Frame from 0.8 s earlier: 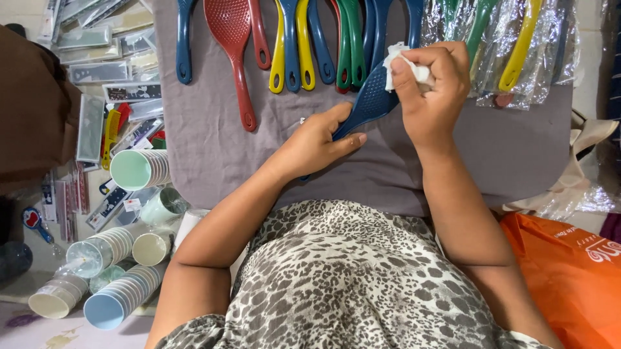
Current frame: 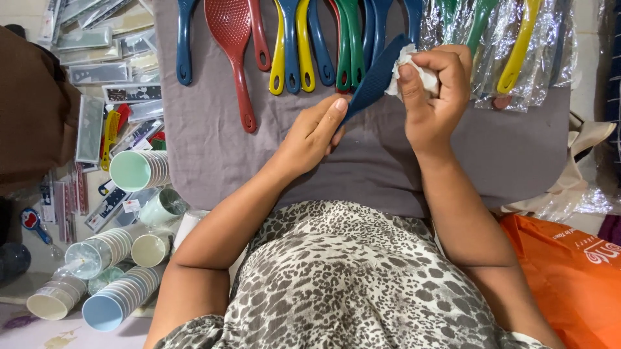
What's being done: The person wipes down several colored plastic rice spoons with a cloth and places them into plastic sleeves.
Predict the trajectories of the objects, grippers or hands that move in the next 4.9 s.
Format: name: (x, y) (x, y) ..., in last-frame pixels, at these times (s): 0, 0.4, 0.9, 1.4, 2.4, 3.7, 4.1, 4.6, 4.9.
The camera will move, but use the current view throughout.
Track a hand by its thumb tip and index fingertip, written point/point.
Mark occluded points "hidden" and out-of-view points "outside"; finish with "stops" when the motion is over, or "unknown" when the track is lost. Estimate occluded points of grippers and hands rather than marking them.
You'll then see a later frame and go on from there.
blue plastic rice spoon: (363, 95) (364, 79) (369, 95) (373, 96) (380, 69) (372, 69) (373, 95) (378, 148) (382, 118)
crumpled white cloth: (411, 74) (407, 86) (400, 77) (404, 73) (370, 85) (379, 86) (412, 73) (412, 130) (366, 141)
left hand: (339, 103)/(360, 109) (345, 101)/(346, 72) (359, 125)/(364, 99) (357, 132)/(369, 102) (352, 122)/(359, 97) (351, 119)/(361, 95) (357, 127)/(372, 102) (363, 178)/(371, 151) (357, 163)/(364, 170)
right hand: (404, 67)/(414, 62) (405, 84)/(416, 78) (387, 69)/(401, 66) (392, 67)/(405, 60) (356, 89)/(366, 78) (364, 84)/(374, 76) (400, 56)/(409, 54) (395, 120)/(405, 111) (361, 144)/(364, 135)

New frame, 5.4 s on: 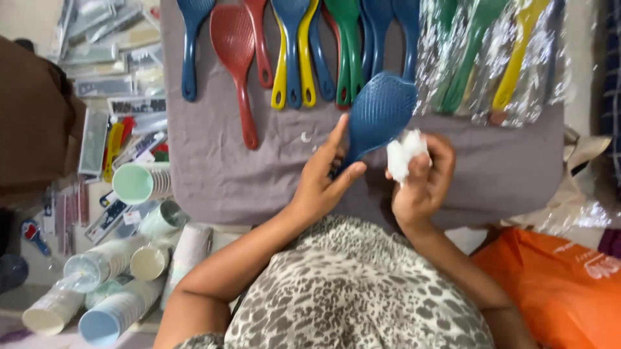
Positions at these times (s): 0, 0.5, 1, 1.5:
blue plastic rice spoon: (367, 134) (383, 148) (377, 144) (363, 131)
crumpled white cloth: (406, 155) (421, 119) (407, 112) (391, 129)
left hand: (362, 167)/(343, 117) (371, 174)/(371, 159) (366, 166)/(368, 159) (354, 158)/(364, 154)
right hand: (426, 157)/(424, 137) (413, 113)/(422, 98) (400, 106)/(408, 95) (385, 130)/(386, 120)

